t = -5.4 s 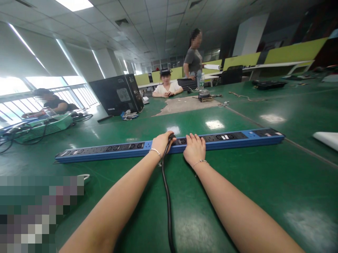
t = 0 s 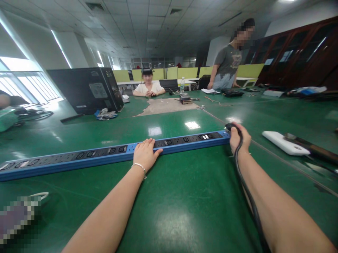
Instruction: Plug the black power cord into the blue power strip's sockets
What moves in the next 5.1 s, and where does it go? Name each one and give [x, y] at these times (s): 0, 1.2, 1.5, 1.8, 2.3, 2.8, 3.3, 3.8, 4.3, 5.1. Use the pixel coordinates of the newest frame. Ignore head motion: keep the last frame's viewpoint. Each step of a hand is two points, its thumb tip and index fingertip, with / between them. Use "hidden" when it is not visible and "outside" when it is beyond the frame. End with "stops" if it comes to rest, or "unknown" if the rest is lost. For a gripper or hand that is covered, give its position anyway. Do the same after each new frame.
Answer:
black power cord: [244, 184] [247, 183] [241, 186] [240, 188] [223, 185] [210, 188] [208, 185] [212, 190] [207, 186] [203, 182]
left hand: [161, 149]/[154, 140] [161, 149]/[155, 140] [161, 149]/[154, 140] [161, 149]/[154, 141] [161, 149]/[154, 140] [161, 149]/[154, 140] [186, 147]/[184, 135] [196, 145]/[197, 135] [195, 142]/[197, 135] [188, 130]/[190, 123]
right hand: [230, 131]/[227, 126] [227, 129]/[225, 126] [219, 134]/[217, 130] [220, 135]/[217, 130] [199, 134]/[197, 129] [195, 138]/[191, 133] [200, 139]/[196, 129] unknown

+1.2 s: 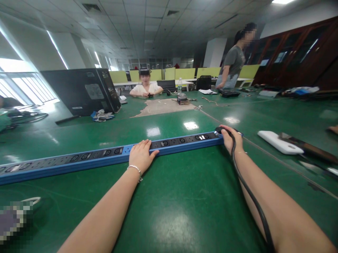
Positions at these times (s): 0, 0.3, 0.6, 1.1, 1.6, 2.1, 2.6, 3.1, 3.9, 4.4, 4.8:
black power cord: [244, 183] [238, 186] [237, 188] [220, 185] [207, 189] [205, 186] [209, 190] [204, 187] [200, 183] [158, 187] [150, 191]
left hand: [158, 150]/[151, 142] [158, 150]/[151, 142] [157, 150]/[151, 142] [158, 151]/[151, 142] [158, 150]/[151, 142] [183, 148]/[181, 136] [192, 146]/[194, 135] [192, 142]/[194, 136] [184, 131]/[186, 124] [145, 131]/[142, 126] [156, 142]/[156, 136]
right hand: [224, 130]/[221, 126] [216, 134]/[213, 130] [216, 135]/[214, 131] [196, 134]/[193, 130] [192, 139]/[188, 134] [197, 139]/[193, 130] unknown

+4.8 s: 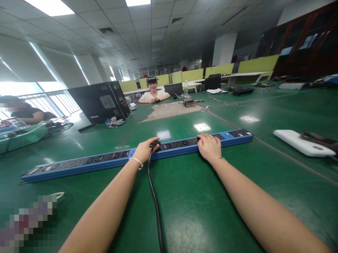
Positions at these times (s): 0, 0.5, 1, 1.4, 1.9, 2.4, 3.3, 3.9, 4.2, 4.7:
black power cord: [153, 193] [155, 189] [158, 195] [153, 191] [127, 200] [131, 206] [130, 202] [95, 212] [95, 214] [99, 217]
left hand: [158, 145]/[159, 139] [162, 147]/[164, 141] [163, 149]/[163, 143] [147, 140]/[145, 133] [133, 150]/[134, 143] [134, 151]/[135, 144] [135, 152]/[137, 147] [99, 155]/[100, 149] [104, 155]/[106, 149] [108, 157]/[110, 151]
right hand: [201, 140]/[197, 137] [201, 140]/[197, 137] [194, 142]/[191, 138] [190, 143]/[187, 139] [191, 143]/[188, 139] [191, 143]/[187, 139] [184, 150]/[179, 143] unknown

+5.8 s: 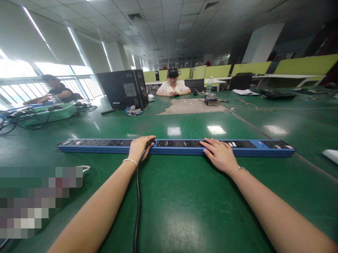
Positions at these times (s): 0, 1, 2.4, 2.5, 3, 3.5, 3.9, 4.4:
black power cord: [138, 193] [171, 189] [174, 189] [175, 189] [228, 197] [232, 199] [246, 196] [277, 207]
left hand: [154, 143]/[156, 138] [182, 141]/[183, 136] [174, 146]/[175, 139] [175, 146]/[175, 139] [183, 152]/[175, 139] stops
right hand: [205, 150]/[200, 143] [205, 150]/[200, 143] [175, 142]/[175, 137] [176, 142]/[175, 137] [216, 135]/[214, 130] [217, 142]/[214, 136] [240, 136]/[239, 129] [252, 139]/[249, 135]

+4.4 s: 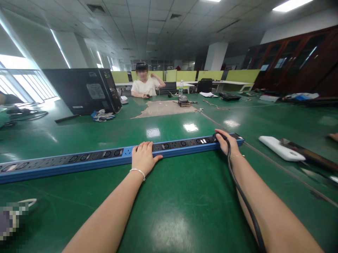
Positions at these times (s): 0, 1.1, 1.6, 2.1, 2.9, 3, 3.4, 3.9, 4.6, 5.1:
black power cord: [238, 187] [245, 188] [244, 188] [240, 188] [250, 187] [251, 187] [249, 189] [248, 188] [223, 185] [213, 188]
right hand: [217, 135]/[215, 131] [222, 136]/[220, 132] [219, 134]/[216, 130] [221, 134]/[218, 130] [225, 134]/[223, 130] [225, 134]/[223, 130] [221, 136]/[219, 132] [223, 135]/[222, 131] [197, 134]/[195, 131] [191, 138]/[188, 135]

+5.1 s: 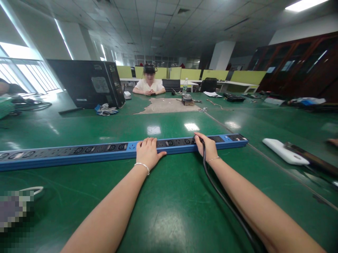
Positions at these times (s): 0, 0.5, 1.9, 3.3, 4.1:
black power cord: [214, 187] [210, 190] [167, 193] [128, 201] [133, 197]
left hand: [165, 152]/[157, 139] [156, 151]/[150, 139] [159, 150]/[161, 135] [132, 144]/[133, 138] [117, 137]/[116, 131]
right hand: [195, 137]/[192, 134] [195, 139]/[192, 135] [161, 148]/[158, 137] [166, 151]/[164, 139] [167, 151]/[160, 140]

